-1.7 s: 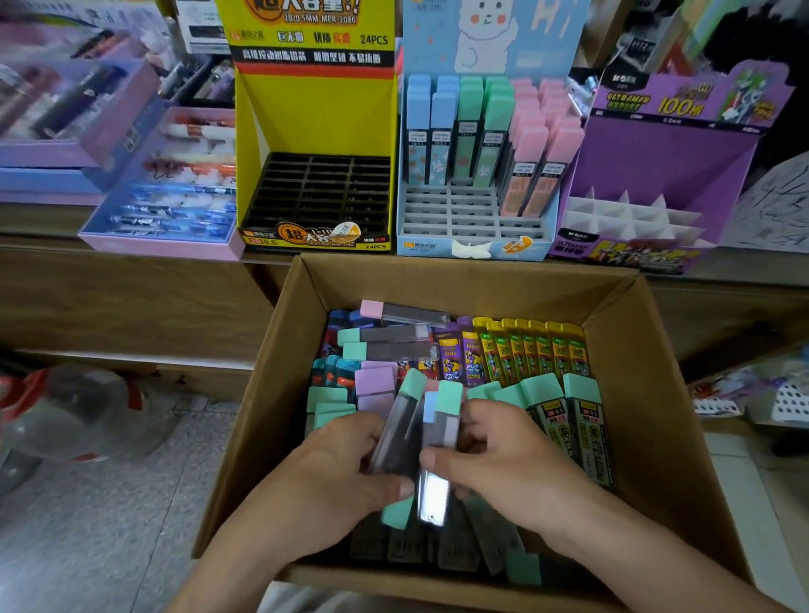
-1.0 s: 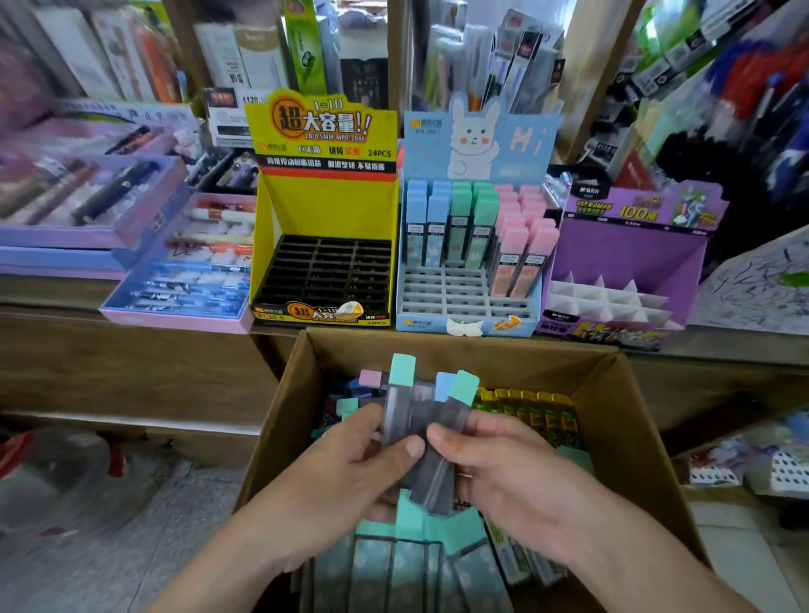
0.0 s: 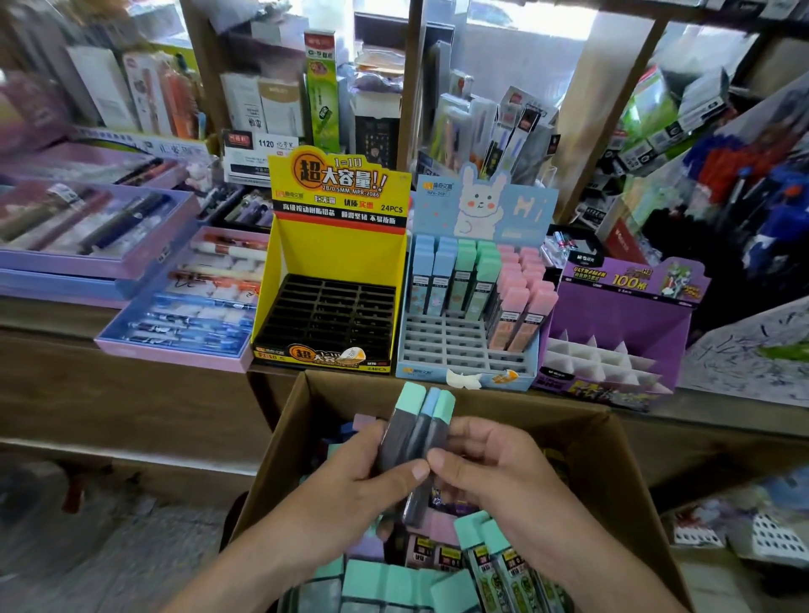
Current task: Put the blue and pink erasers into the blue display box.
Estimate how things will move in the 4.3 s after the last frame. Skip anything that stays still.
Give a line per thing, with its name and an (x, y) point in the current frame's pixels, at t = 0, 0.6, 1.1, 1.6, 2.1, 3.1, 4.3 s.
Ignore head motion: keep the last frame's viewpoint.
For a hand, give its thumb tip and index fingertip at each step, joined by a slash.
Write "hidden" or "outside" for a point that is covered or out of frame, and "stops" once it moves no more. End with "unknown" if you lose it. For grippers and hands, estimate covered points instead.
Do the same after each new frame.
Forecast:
slim green-capped case: (431, 455) (447, 457) (466, 406) (481, 273) (462, 280) (454, 274) (454, 274)
slim blue-capped case: (417, 442) (409, 439) (395, 426) (388, 421) (391, 419) (395, 411) (447, 289)
slim green-capped case: (397, 440) (389, 433) (376, 421) (368, 417) (371, 415) (366, 406) (354, 416)
left hand: (431, 459)/(442, 431) (416, 448)/(419, 442) (404, 434)/(405, 442) (396, 422)/(402, 421) (399, 427)/(403, 418) (402, 418)/(408, 403) (356, 407)/(379, 416)
right hand: (425, 458)/(417, 433) (455, 432)/(458, 382) (479, 383)/(488, 353) (496, 253)/(490, 226) (476, 262)/(473, 246) (460, 310)/(450, 298) (471, 271)/(469, 252)

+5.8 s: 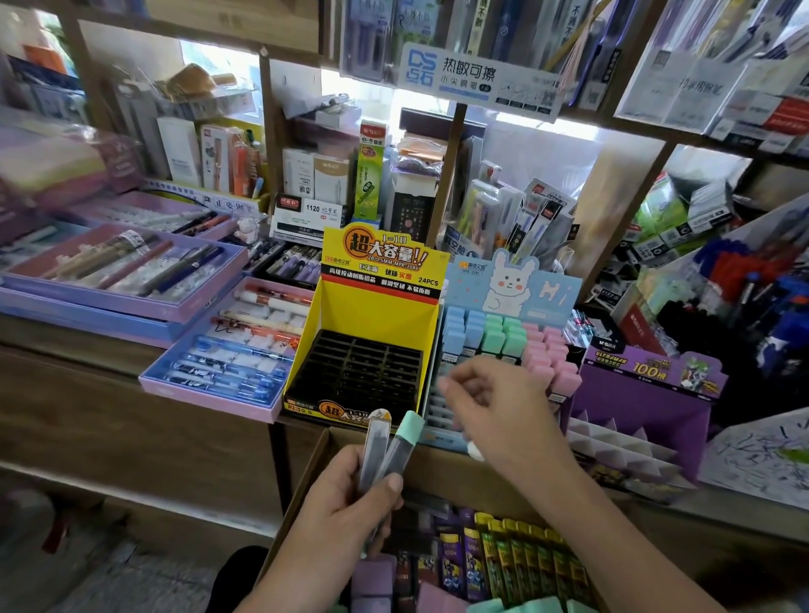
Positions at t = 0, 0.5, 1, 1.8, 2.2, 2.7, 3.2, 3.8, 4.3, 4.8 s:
slim green-capped case: (392, 468) (414, 457) (497, 370) (508, 368) stops
slim green-capped case: (372, 468) (379, 474) (375, 477) (377, 477) (377, 478) (387, 461) (435, 403) (468, 369) (464, 370) (480, 362)
left hand: (402, 478)/(402, 470) (416, 484)/(412, 477) (384, 477)/(404, 469) (389, 483)/(407, 473) (391, 483)/(408, 471) (398, 473)/(426, 435) (446, 401)/(452, 391) (497, 365)/(499, 375) (476, 368)/(497, 346) (493, 352)/(507, 335)
right hand: (442, 380)/(442, 392) (418, 425)/(420, 430) (515, 355)/(516, 336) (520, 353)/(515, 342) (514, 356)/(513, 347) (547, 462)/(546, 454) (522, 544)/(517, 522) (528, 547)/(530, 534) stops

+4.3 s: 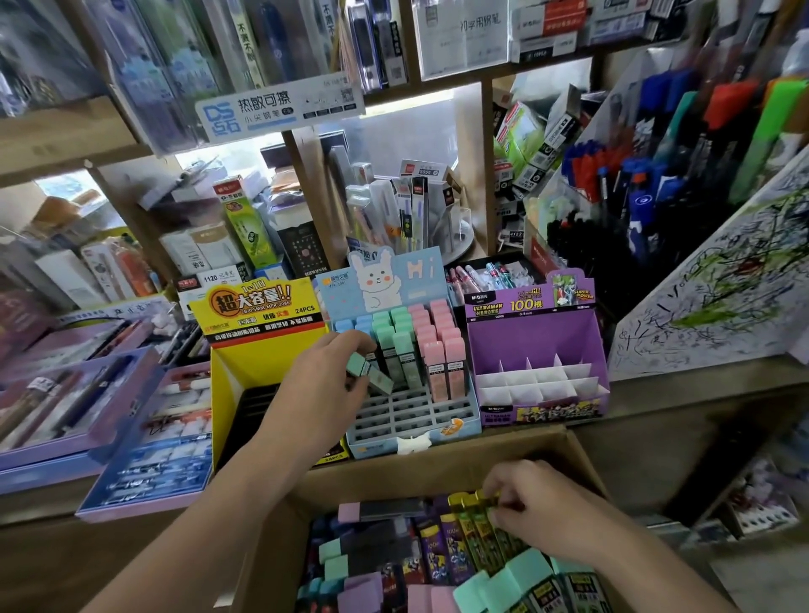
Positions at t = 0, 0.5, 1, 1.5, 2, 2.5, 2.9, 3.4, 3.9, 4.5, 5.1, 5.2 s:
slim green-capped case: (372, 374) (382, 361) stops
slim green-capped case: (368, 560) (368, 560) (368, 560) (368, 560) (368, 560) (368, 560) (365, 555) (379, 558) (381, 559) (383, 546) (361, 516) (356, 507)
slim green-capped case: (363, 540) (363, 540) (363, 540) (363, 540) (363, 540) (363, 540) (361, 539) (375, 544) (380, 546) (384, 536) (348, 517) (342, 510)
slim pink-capped case: (382, 509) (382, 509) (382, 509) (382, 509) (382, 509) (382, 509) (367, 513) (377, 528) (381, 535) (386, 527) (345, 511) (340, 504)
left hand: (366, 373)/(375, 344) (375, 351)/(379, 331) (379, 339)/(383, 314) (375, 338)/(377, 322) (375, 344)/(380, 328) (335, 477)/(344, 461) (348, 560)/(338, 508) (347, 587)/(339, 518) (336, 589)/(343, 521) (344, 570)/(345, 519) (345, 499)/(370, 484) (340, 492)/(363, 474)
right hand: (484, 515)/(478, 501) (486, 516)/(477, 500) (484, 514)/(476, 500) (485, 514)/(477, 501) (486, 515)/(478, 501) (465, 523)/(450, 504) (384, 546)/(374, 513) (391, 565)/(380, 510) (391, 574)/(382, 530) (388, 554)/(387, 550) (357, 520)/(358, 494) (353, 511)/(353, 495)

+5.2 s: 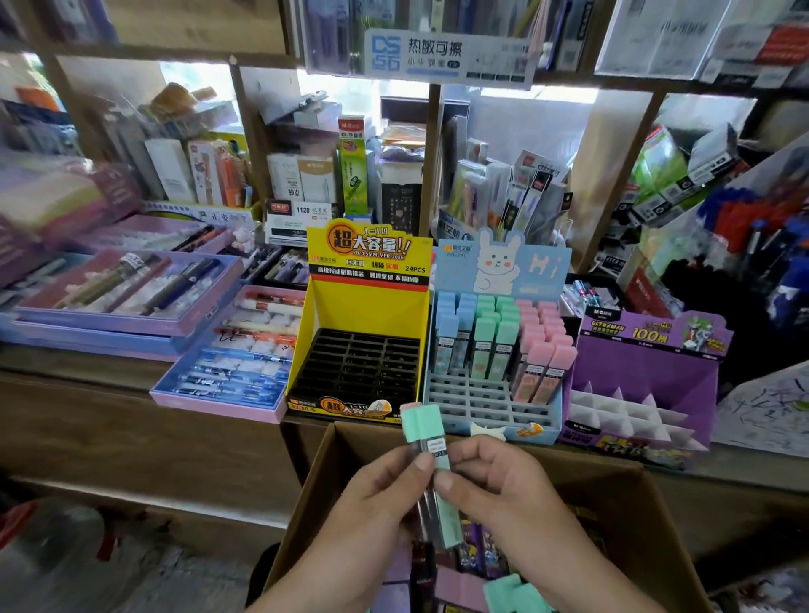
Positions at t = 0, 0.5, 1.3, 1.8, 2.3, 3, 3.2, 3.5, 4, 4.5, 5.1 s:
slim green-capped case: (439, 476) (429, 479) (507, 354) stops
slim green-capped case: (423, 474) (408, 467) (371, 437) (371, 452) (371, 465) (378, 465) (383, 464) (401, 455) (475, 361) (487, 348) (484, 357)
slim pink-capped case: (417, 468) (397, 462) (355, 431) (356, 443) (361, 448) (371, 443) (372, 450) (374, 451) (366, 454) (376, 455) (377, 456)
left hand: (431, 457)/(450, 447) (430, 453)/(439, 439) (380, 428)/(390, 449) (379, 442)/(389, 462) (374, 443)/(395, 469) (383, 435)/(402, 453) (384, 456)/(404, 448) (410, 467)/(409, 446) (356, 436)/(392, 452) (377, 453)/(386, 456) (378, 456)/(383, 458)
right hand: (434, 479)/(433, 464) (429, 458)/(439, 428) (524, 337)/(521, 321) (515, 342)/(510, 326) (512, 344)/(510, 340) (422, 419)/(416, 426) (393, 416)/(407, 439) (404, 422)/(410, 435) (490, 340)/(490, 322) (500, 329)/(496, 317) (493, 338)/(489, 334)

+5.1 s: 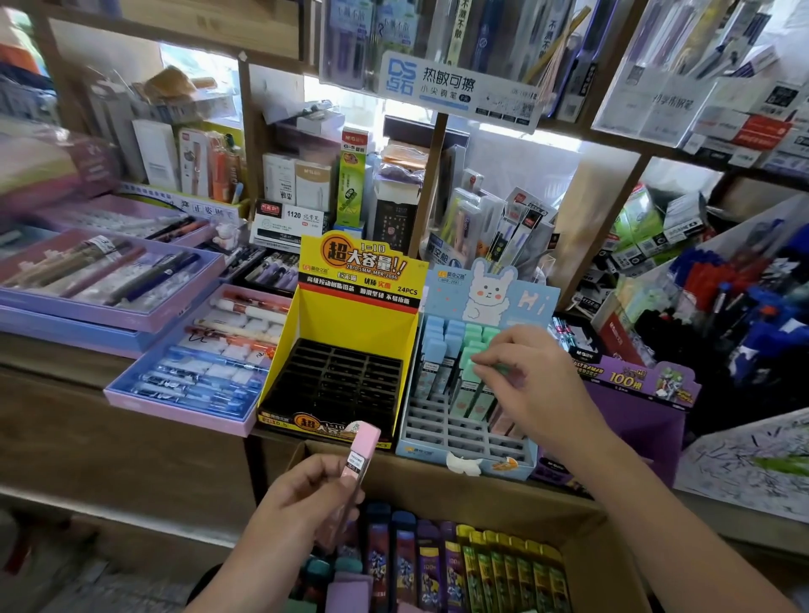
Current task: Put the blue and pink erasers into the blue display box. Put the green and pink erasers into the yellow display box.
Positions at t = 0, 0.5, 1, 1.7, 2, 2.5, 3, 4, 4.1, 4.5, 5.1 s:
slim pink-capped case: (350, 482) (358, 485) (430, 459) (519, 411) (527, 414) (517, 405) stops
left hand: (350, 481)/(356, 484) (365, 487)/(369, 481) (438, 464)/(423, 465) (526, 417)/(524, 417) (532, 424)/(531, 419) (536, 430)/(530, 434) (469, 487)/(475, 475) outside outside outside outside
right hand: (479, 369)/(475, 365) (500, 391)/(492, 381) (496, 568)/(493, 553) (505, 592)/(504, 578) (506, 594)/(503, 572) (505, 591)/(502, 567) (503, 578)/(497, 553) outside outside outside outside

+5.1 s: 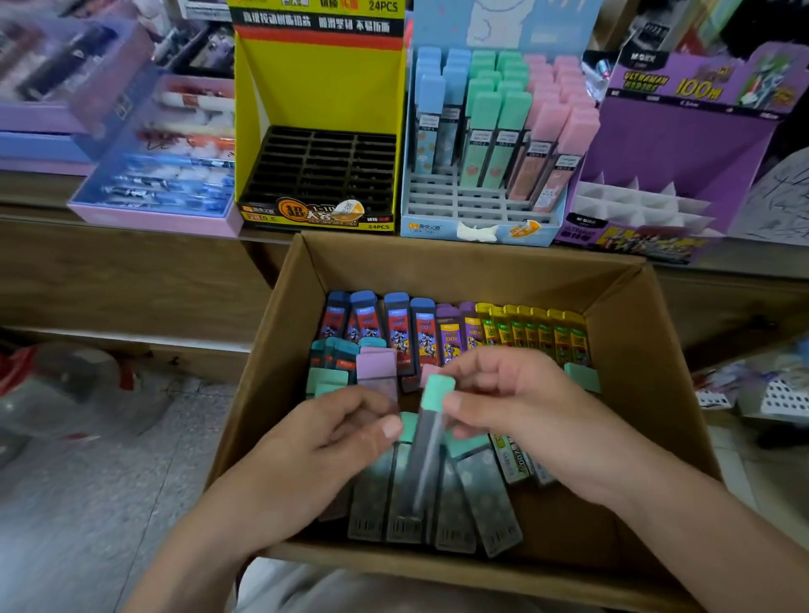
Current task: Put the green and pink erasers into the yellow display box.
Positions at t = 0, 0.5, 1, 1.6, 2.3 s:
slim green-capped case: (425, 445) (315, 374) (373, 417) (393, 427) (377, 371)
stack of wide green floral cases: (483, 493) (483, 493) (471, 480) (443, 476) (445, 413)
left hand: (400, 423)/(403, 418) (322, 396)/(339, 393) (391, 444)/(385, 437) (409, 456)/(424, 438) (397, 380)/(411, 370)
right hand: (447, 407)/(435, 389) (466, 406)/(458, 390) (462, 500)/(483, 468) (428, 480)/(436, 454) (442, 432)/(426, 403)

